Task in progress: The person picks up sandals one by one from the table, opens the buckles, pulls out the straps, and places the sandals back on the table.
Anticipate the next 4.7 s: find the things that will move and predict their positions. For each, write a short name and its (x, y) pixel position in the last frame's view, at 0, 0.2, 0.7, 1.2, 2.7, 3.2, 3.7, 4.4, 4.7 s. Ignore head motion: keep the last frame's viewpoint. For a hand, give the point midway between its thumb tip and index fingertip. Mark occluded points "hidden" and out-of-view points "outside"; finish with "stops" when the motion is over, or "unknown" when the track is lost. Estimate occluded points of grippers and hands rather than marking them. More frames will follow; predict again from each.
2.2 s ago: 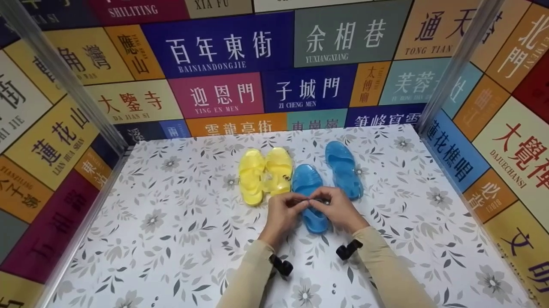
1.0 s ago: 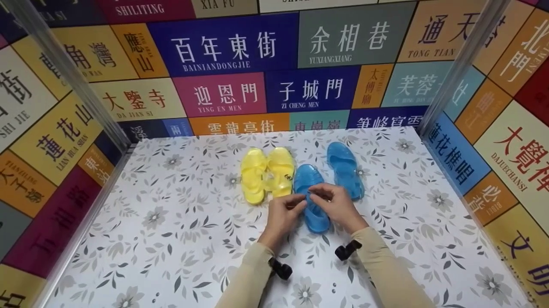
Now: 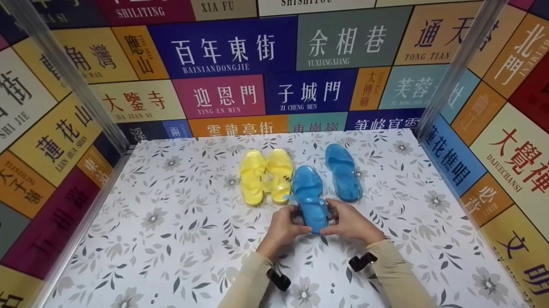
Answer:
blue jelly sandal: (311, 198) (310, 198) (312, 198) (312, 188) (310, 173) stops
left hand: (313, 214) (314, 216) (314, 215) (313, 208) (313, 193) (312, 193) (313, 192) (311, 194) (324, 199)
right hand: (325, 211) (325, 219) (325, 220) (323, 209) (322, 191) (320, 192) (320, 191) (323, 191) (327, 190)

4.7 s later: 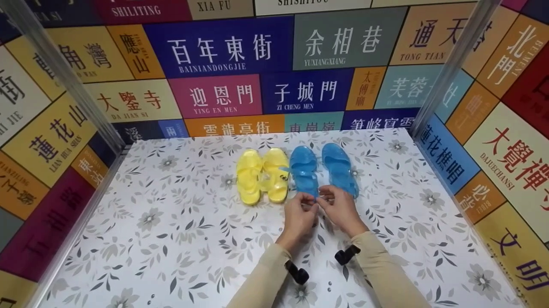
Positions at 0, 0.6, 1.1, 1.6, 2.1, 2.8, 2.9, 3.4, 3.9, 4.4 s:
blue jelly sandal: (340, 171) (340, 171) (340, 171) (339, 171) (339, 173) (340, 184) (340, 186) (338, 196) (337, 201) (338, 203)
left hand: (321, 198) (337, 195) (338, 192) (342, 187) (340, 186) (344, 202) (344, 204) (343, 215) (337, 221) (350, 190)
right hand: (324, 189) (349, 180) (360, 182) (358, 184) (356, 186) (357, 199) (357, 200) (356, 212) (355, 216) (357, 209)

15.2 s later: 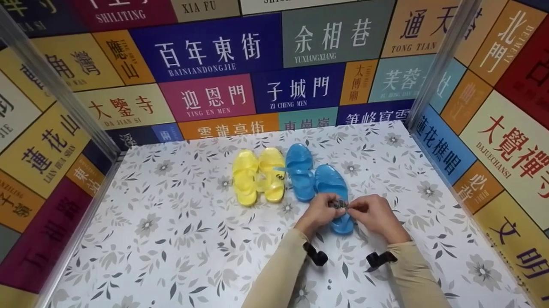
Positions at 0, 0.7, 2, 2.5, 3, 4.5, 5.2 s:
right hand: (352, 205) (352, 203) (355, 205) (351, 203) (351, 201) (352, 185) (345, 196)

